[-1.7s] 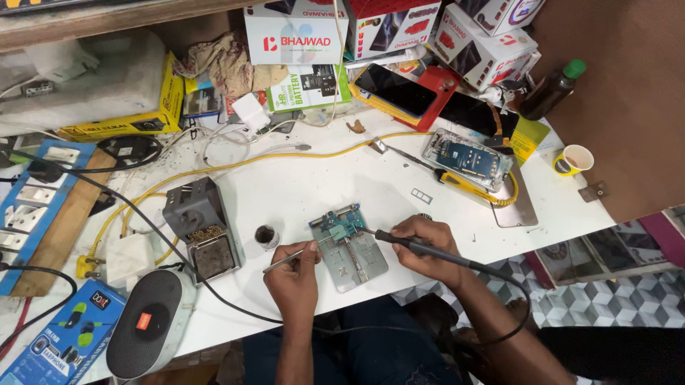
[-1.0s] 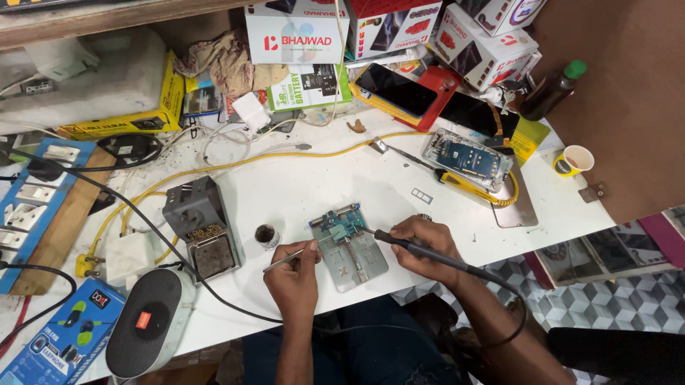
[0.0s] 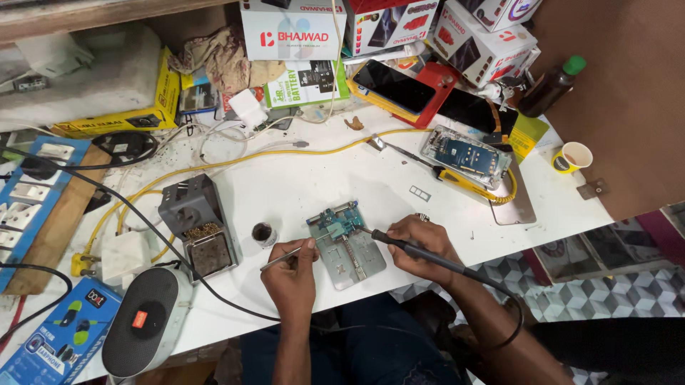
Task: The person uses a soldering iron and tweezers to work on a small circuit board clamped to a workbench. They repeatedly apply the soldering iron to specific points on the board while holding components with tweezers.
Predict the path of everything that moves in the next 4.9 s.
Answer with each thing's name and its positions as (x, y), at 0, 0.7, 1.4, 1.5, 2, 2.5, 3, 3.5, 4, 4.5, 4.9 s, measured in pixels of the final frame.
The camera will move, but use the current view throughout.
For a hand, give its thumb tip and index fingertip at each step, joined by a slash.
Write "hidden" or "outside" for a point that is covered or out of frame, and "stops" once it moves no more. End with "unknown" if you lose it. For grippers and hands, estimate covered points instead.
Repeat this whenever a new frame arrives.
black soldering iron: (416, 251) (413, 257) (407, 266) stops
right hand: (393, 250)/(396, 239) (389, 251)/(396, 242) (385, 258)/(389, 245) stops

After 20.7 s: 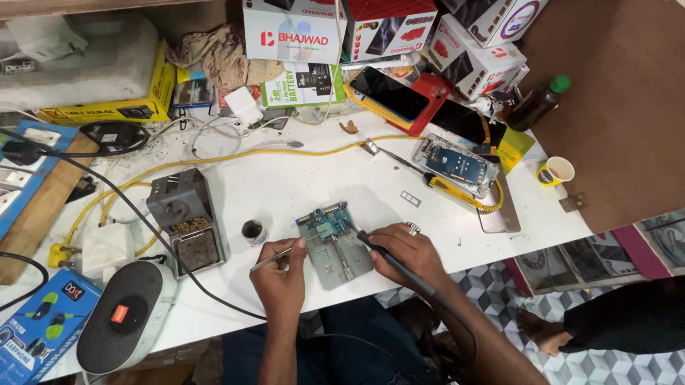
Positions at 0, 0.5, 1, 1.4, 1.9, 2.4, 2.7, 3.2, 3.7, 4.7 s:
right hand: (373, 250)/(373, 239) (373, 250)/(375, 239) (374, 246)/(376, 236) (372, 246)/(375, 236) (374, 246)/(375, 236) (377, 247)/(376, 236) (386, 244)/(386, 237) (383, 250)/(382, 242) stops

